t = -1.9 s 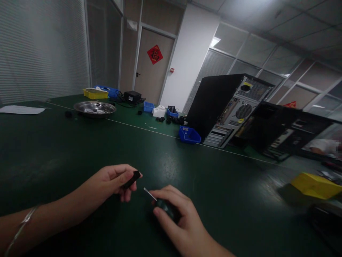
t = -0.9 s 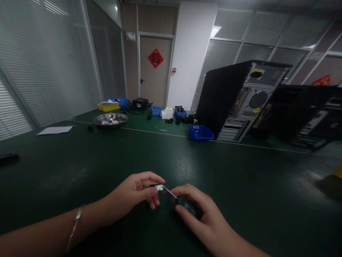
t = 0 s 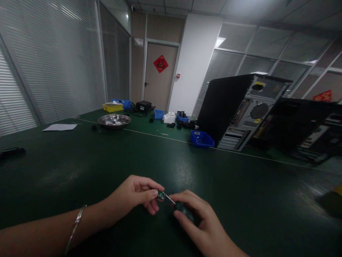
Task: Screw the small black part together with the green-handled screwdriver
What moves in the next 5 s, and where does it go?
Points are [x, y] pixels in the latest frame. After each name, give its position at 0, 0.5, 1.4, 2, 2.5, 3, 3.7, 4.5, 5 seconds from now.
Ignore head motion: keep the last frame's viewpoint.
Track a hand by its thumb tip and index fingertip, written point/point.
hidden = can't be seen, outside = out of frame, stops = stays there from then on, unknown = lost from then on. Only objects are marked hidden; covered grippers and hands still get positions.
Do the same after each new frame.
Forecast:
green-handled screwdriver: [180, 208] [180, 211] [184, 210] [185, 211] [183, 210] [184, 210] [183, 213] [185, 207] [184, 219]
small black plastic housing: [159, 195] [160, 200] [156, 187] [157, 187] [160, 188] [159, 191] [161, 199] [159, 228] [159, 207]
small green circuit board: [160, 196] [162, 198] hidden hidden hidden [166, 194] [168, 201] [185, 239] [185, 239]
left hand: [162, 195]/[165, 193] [162, 197]/[165, 197] [160, 188]/[156, 184] [159, 186]/[162, 179] [161, 198]/[163, 189] [161, 193]/[168, 190] [165, 198]/[169, 199] outside/[170, 215] [160, 221]/[168, 200]
right hand: [176, 212]/[167, 202] [175, 218]/[167, 205] [179, 214]/[169, 200] [178, 215]/[170, 203] [178, 214]/[170, 203] [178, 212]/[170, 200] [177, 217]/[169, 204] [179, 211]/[171, 200] [181, 246]/[179, 219]

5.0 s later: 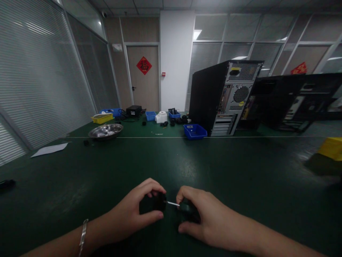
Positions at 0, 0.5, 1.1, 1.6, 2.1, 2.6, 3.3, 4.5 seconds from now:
green-handled screwdriver: [184, 208] [184, 203] [178, 225] [193, 200] [191, 210] [191, 209] [186, 218] [192, 192]
small black plastic housing: [160, 203] [159, 194] [157, 184] [162, 202] [165, 219] [165, 222] [166, 211] [111, 151]
small green circuit board: [180, 224] [180, 224] [169, 233] [176, 209] [170, 221] [167, 223] hidden hidden
left hand: [162, 216]/[167, 195] [161, 193]/[170, 191] [162, 189]/[165, 179] [164, 194]/[171, 192] [170, 207]/[179, 213] [170, 216]/[177, 209] [170, 216]/[172, 202] [110, 153]/[113, 147]
right hand: [185, 233]/[179, 209] [180, 211]/[175, 208] [177, 241]/[170, 229] [179, 206]/[181, 205] [177, 216]/[180, 216] [177, 212]/[181, 213] [179, 219]/[175, 222] [179, 196]/[180, 197]

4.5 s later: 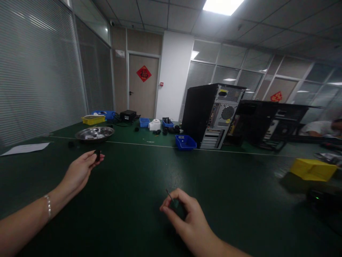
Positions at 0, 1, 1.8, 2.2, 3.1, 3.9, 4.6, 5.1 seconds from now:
green-handled screwdriver: [175, 204] [162, 214] [162, 216] [161, 218] [163, 213] [164, 210] [163, 212] [163, 215]
small black plastic housing: [98, 156] [143, 204] [141, 205] [140, 209] [139, 190] [141, 193] [143, 198] [144, 207]
small green circuit board: hidden hidden [142, 207] [141, 210] [140, 190] [142, 197] [145, 203] [143, 208]
left hand: [97, 158]/[100, 152] [144, 203]/[145, 203] [141, 209]/[147, 204] [140, 209]/[147, 205] [139, 187]/[142, 187] [143, 197]/[148, 191] [145, 206]/[153, 194] [143, 211]/[152, 200]
right hand: [163, 208]/[163, 209] [158, 220]/[147, 210] [158, 221]/[147, 211] [158, 223]/[147, 214] [159, 217]/[150, 209] [160, 215]/[152, 208] [159, 215]/[150, 205] [159, 219]/[150, 210]

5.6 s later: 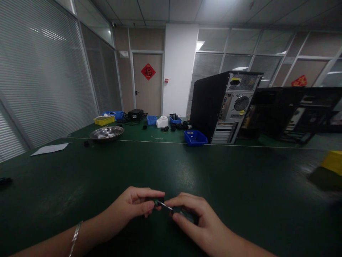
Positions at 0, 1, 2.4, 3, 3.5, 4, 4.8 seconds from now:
green-handled screwdriver: [178, 212] [178, 209] [178, 212] [178, 214] [179, 212] [180, 207] [179, 219]
small black plastic housing: [158, 202] [151, 190] [159, 205] [158, 207] [158, 203] [155, 237] [154, 228]
small green circuit board: [157, 203] hidden [159, 206] [158, 204] [157, 203] [160, 214] [166, 234]
left hand: [157, 205]/[165, 196] [155, 194]/[158, 188] [158, 204]/[166, 200] [159, 207]/[167, 202] [157, 198]/[165, 197] [163, 231]/[165, 230] [153, 247]/[163, 229]
right hand: [174, 215]/[163, 207] [174, 212]/[164, 204] [174, 216]/[164, 209] [174, 220]/[163, 210] [175, 218]/[164, 209] [176, 210]/[167, 202] [176, 248]/[167, 225]

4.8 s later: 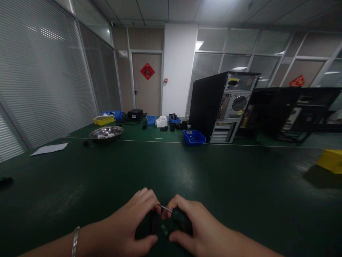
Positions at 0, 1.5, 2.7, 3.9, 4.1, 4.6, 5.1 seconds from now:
green-handled screwdriver: [178, 216] [175, 226] [178, 212] [182, 199] [181, 200] [180, 200] [176, 206]
small black plastic housing: [154, 224] [158, 210] [162, 211] [107, 155] [110, 155] [143, 178] [156, 193]
small green circuit board: [165, 230] [167, 233] [167, 213] hidden hidden hidden [155, 194]
left hand: [153, 242]/[163, 224] [156, 222]/[169, 198] [167, 228]/[166, 204] [107, 156]/[112, 152] [111, 155]/[114, 151] [145, 172]/[151, 172] [155, 192]/[160, 192]
right hand: [174, 243]/[166, 221] [177, 248]/[166, 229] [175, 224]/[167, 214] [176, 205]/[173, 201] [175, 206]/[172, 204] [174, 206]/[170, 202] [173, 212]/[161, 202]

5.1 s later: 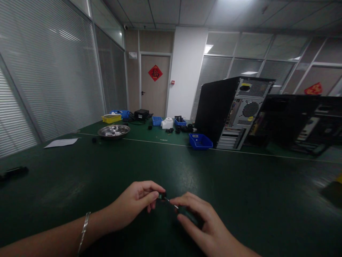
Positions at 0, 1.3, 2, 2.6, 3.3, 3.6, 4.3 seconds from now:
green-handled screwdriver: [183, 211] [183, 219] [183, 218] [183, 215] [186, 219] [185, 212] [185, 212]
small black plastic housing: [162, 196] [163, 207] [163, 205] [155, 192] [160, 199] [160, 191] [160, 198]
small green circuit board: [161, 196] hidden [163, 205] [159, 194] hidden hidden [161, 198]
left hand: [162, 194]/[166, 195] [164, 207]/[167, 204] [163, 206]/[172, 204] [157, 192]/[166, 196] [161, 205]/[171, 194] [162, 192]/[165, 183] [165, 204]/[168, 195]
right hand: [180, 216]/[168, 205] [179, 224]/[167, 211] [179, 224]/[167, 211] [179, 220]/[169, 209] [183, 229]/[173, 216] [180, 217]/[172, 212] [180, 215]/[169, 202]

